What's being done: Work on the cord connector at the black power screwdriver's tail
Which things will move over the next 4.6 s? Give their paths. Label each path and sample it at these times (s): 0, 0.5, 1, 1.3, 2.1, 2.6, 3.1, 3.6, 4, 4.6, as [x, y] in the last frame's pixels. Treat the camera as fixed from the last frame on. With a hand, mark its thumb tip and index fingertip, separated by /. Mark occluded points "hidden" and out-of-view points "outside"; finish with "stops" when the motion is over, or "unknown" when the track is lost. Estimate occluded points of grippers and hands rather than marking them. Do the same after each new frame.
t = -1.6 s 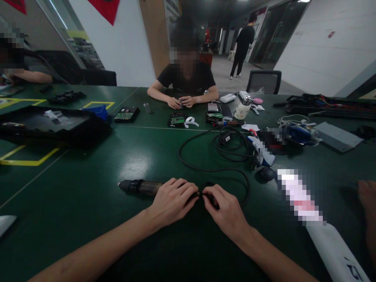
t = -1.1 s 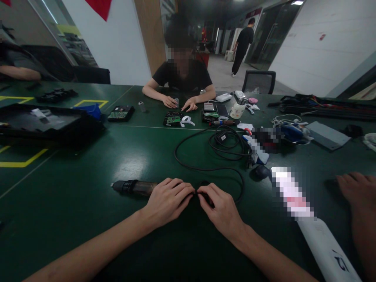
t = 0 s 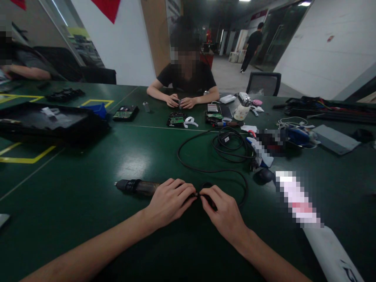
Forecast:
left hand: [194, 197]/[195, 192] [194, 198]/[197, 191] [194, 197]/[194, 192] [194, 197]/[194, 192] [194, 198]/[196, 191] [194, 198]/[195, 192] [194, 198]/[196, 191] [194, 199]/[202, 189] [195, 198]/[204, 186] [195, 199]/[205, 185]

